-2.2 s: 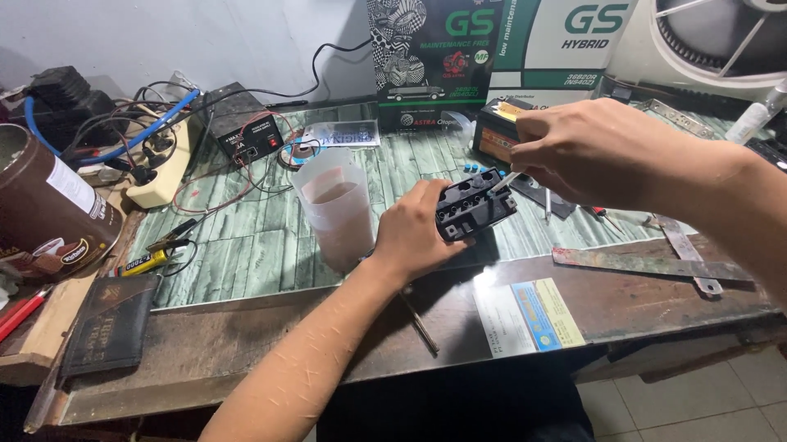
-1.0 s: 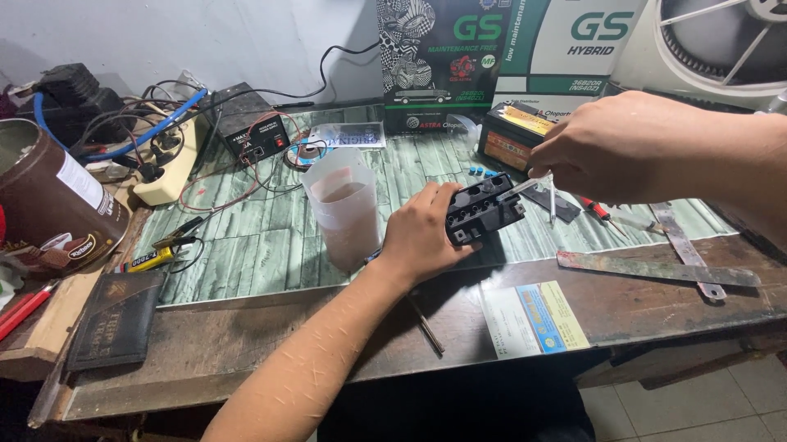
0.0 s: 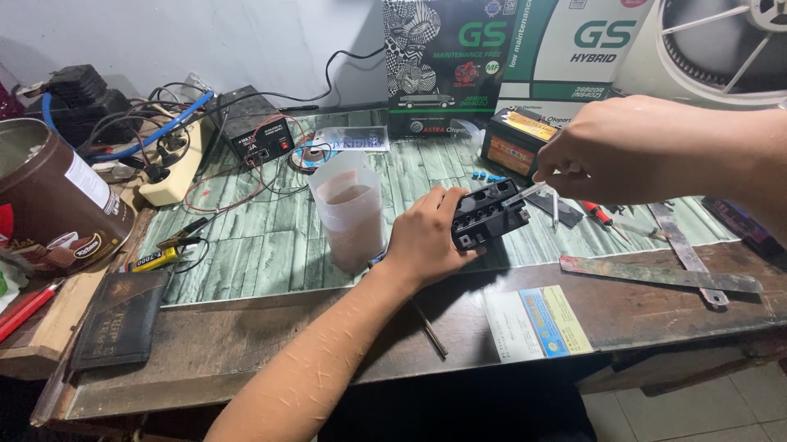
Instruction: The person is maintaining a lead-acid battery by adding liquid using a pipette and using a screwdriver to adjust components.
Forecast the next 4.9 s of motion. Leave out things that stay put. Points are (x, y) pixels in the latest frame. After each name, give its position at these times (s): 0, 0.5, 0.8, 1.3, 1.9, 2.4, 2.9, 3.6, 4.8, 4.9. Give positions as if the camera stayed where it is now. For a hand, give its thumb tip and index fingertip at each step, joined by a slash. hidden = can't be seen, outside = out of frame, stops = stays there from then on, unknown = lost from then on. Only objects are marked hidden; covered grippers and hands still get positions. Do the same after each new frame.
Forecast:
small black battery with open cells: (487, 219) (485, 218) (485, 218) (484, 218) (482, 218) (482, 218) (484, 218) (485, 215) (469, 226) (504, 201)
thin plastic syringe (pipette): (532, 189) (519, 194) (521, 192) (524, 190) (521, 193) (519, 195) (523, 190) (533, 175) (483, 90) (428, 102)
left hand: (489, 249)/(464, 198) (487, 249)/(462, 198) (488, 248)/(463, 197) (484, 249)/(460, 197) (484, 248)/(459, 198) (485, 249)/(460, 198) (486, 250)/(460, 198) (488, 245)/(462, 192) (485, 247)/(456, 204) (466, 241)/(444, 240)
right hand: (552, 182)/(552, 188) (558, 171)/(557, 181) (552, 168)/(559, 181) (538, 180)/(574, 172) (548, 168)/(558, 195) (553, 168)/(575, 193) (542, 179)/(557, 163) (616, 133)/(535, 143) (584, 51)/(484, 126) (506, 50)/(434, 128)

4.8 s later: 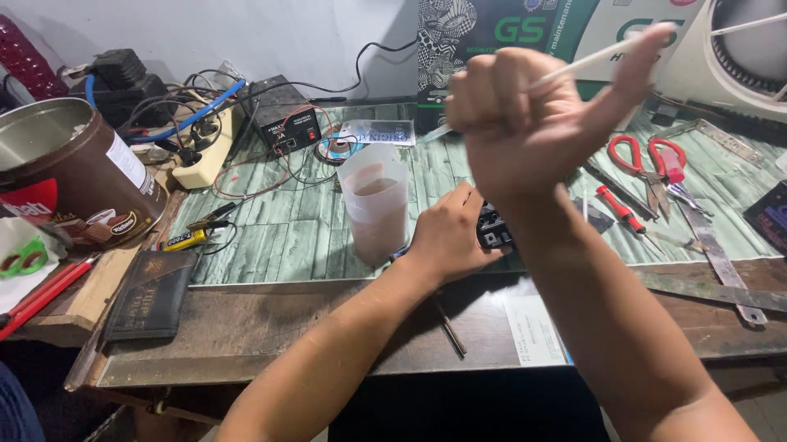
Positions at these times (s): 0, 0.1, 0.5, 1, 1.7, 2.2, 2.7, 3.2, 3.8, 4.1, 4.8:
small black battery with open cells: (494, 227) (533, 203) (524, 207) (522, 208) (513, 216) (510, 221) (513, 222) (511, 222) (510, 221) (512, 223) (524, 226)
thin plastic syringe (pipette): (531, 86) (470, 96) (398, 165) (405, 164) (536, 136) (598, 156) (547, 200) (562, 192) (558, 191) (558, 186) (564, 198)
left hand: (510, 250)/(482, 205) (490, 242)/(467, 241) (491, 243)/(482, 233) (486, 247)/(479, 226) (508, 252)/(489, 196) (503, 252)/(490, 195) (501, 249)/(493, 194) (494, 252)/(491, 195) (499, 248)/(500, 189) (496, 247)/(500, 189) (500, 255)/(505, 199)
right hand: (653, 46)/(527, 124) (560, 43)/(473, 124) (453, 78)/(424, 134) (455, 105)/(438, 108) (657, 91)/(627, 84) (669, 152)/(654, 167) (593, 179)/(582, 191) (585, 189)/(559, 176) (545, 197)/(558, 192) (545, 194)/(555, 191) (539, 211)/(552, 196)

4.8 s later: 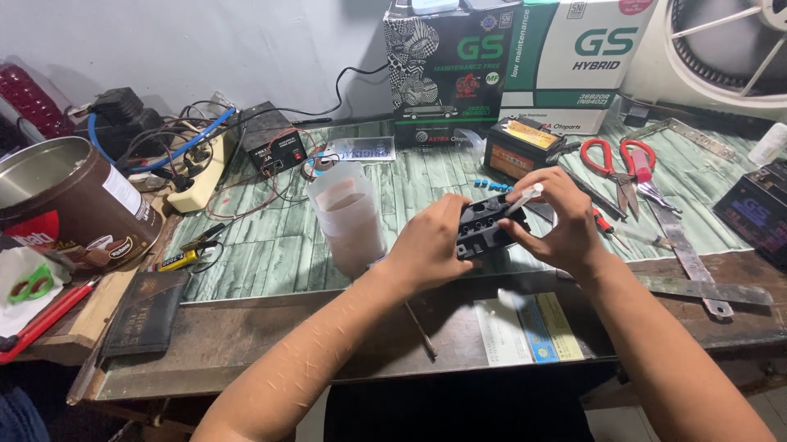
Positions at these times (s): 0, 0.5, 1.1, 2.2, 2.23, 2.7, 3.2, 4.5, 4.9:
small black battery with open cells: (489, 230) (496, 233) (506, 229) stops
thin plastic syringe (pipette): (521, 201) (516, 226) (525, 216) (526, 214) (526, 214) (528, 213) (521, 209) (522, 201) (527, 200)
left hand: (472, 259)/(472, 205) (506, 264)/(497, 201) (513, 220)/(506, 213) (512, 217)/(510, 213) (512, 217)/(510, 213) (511, 219)/(505, 215) (510, 215)/(500, 213) stops
right hand: (500, 215)/(510, 200) (496, 260)/(517, 201) (511, 262)/(532, 182) (523, 214)/(538, 208) (523, 213)/(537, 209) (545, 215)/(558, 214) (537, 210)/(545, 212) (524, 199)/(538, 189) (538, 193)/(555, 180)

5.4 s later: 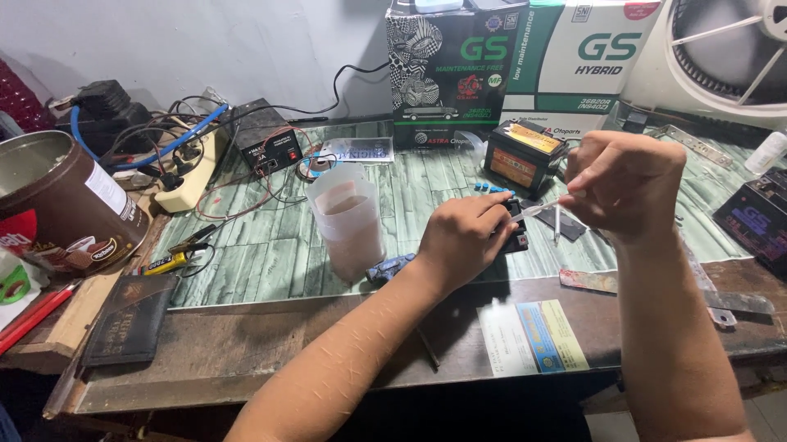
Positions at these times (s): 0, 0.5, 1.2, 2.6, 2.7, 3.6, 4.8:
thin plastic syringe (pipette): (536, 210) (535, 209) (544, 196) (365, 154) (367, 153) (539, 177) (516, 202)
left hand: (509, 222)/(500, 222) (510, 224)/(501, 222) (527, 239)/(499, 177) (495, 232)/(489, 235) (497, 235)/(488, 237) (530, 243)/(502, 204) (507, 218)/(498, 219)
right hand: (555, 201)/(578, 189) (534, 226)/(534, 206) (537, 211)/(546, 191) (372, 118)/(386, 105) (373, 117)/(388, 114) (554, 152)/(563, 137) (518, 180)/(529, 174)

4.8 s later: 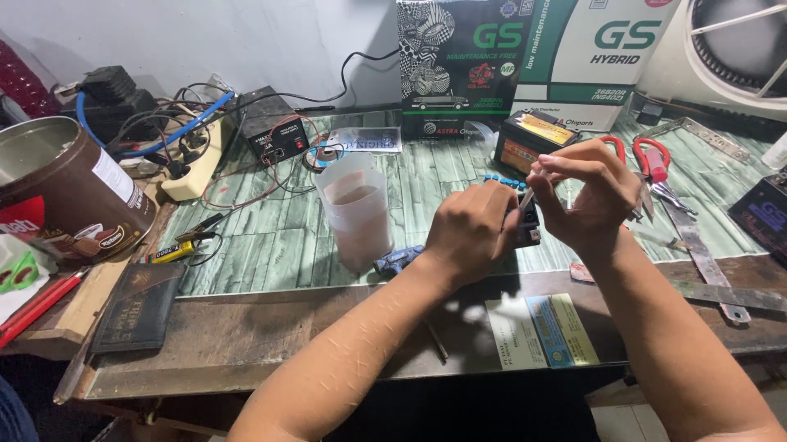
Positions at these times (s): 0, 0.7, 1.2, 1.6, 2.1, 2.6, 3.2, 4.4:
thin plastic syringe (pipette): (530, 192) (533, 191) (528, 187) (534, 189) (537, 187) (538, 184) (546, 175) (552, 169)
right hand: (533, 170)/(545, 163) (543, 167)/(549, 157) (533, 171)/(541, 162) (536, 175)/(536, 169) (539, 172)/(540, 171) (544, 167)/(543, 162) (555, 155)/(563, 154) (568, 144)/(596, 114)

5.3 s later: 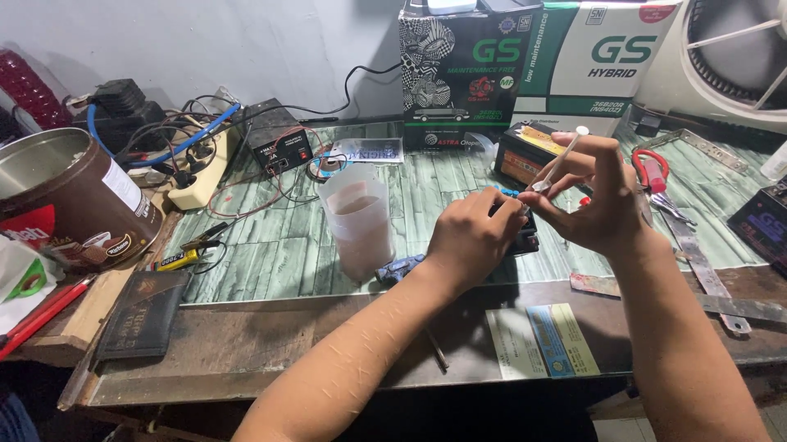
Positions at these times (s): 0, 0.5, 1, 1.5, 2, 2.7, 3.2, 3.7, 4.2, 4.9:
small black battery with open cells: (523, 233) (510, 227) (509, 223) hidden hidden hidden hidden (510, 225) stops
thin plastic syringe (pipette): (545, 182) (572, 176) (623, 97) (417, 112) (400, 127) (390, 147) (381, 161) (490, 78) (613, 156) (586, 171)
left hand: (522, 212)/(513, 210) (538, 242)/(505, 182) (533, 234)/(500, 184) (509, 235)/(501, 227) (504, 232)/(497, 231) (507, 232)/(505, 221) (501, 235)/(497, 225) (533, 241)/(501, 202) (533, 240)/(497, 199) (537, 247)/(501, 211)
right hand: (521, 195)/(566, 151) (549, 184)/(623, 135) (626, 64)/(649, 102) (392, 115)/(493, 29) (382, 128)/(439, 73) (379, 131)/(412, 108) (380, 138)/(396, 129) (511, 35)/(554, 27) (650, 134)/(663, 116) (625, 146)/(632, 129)

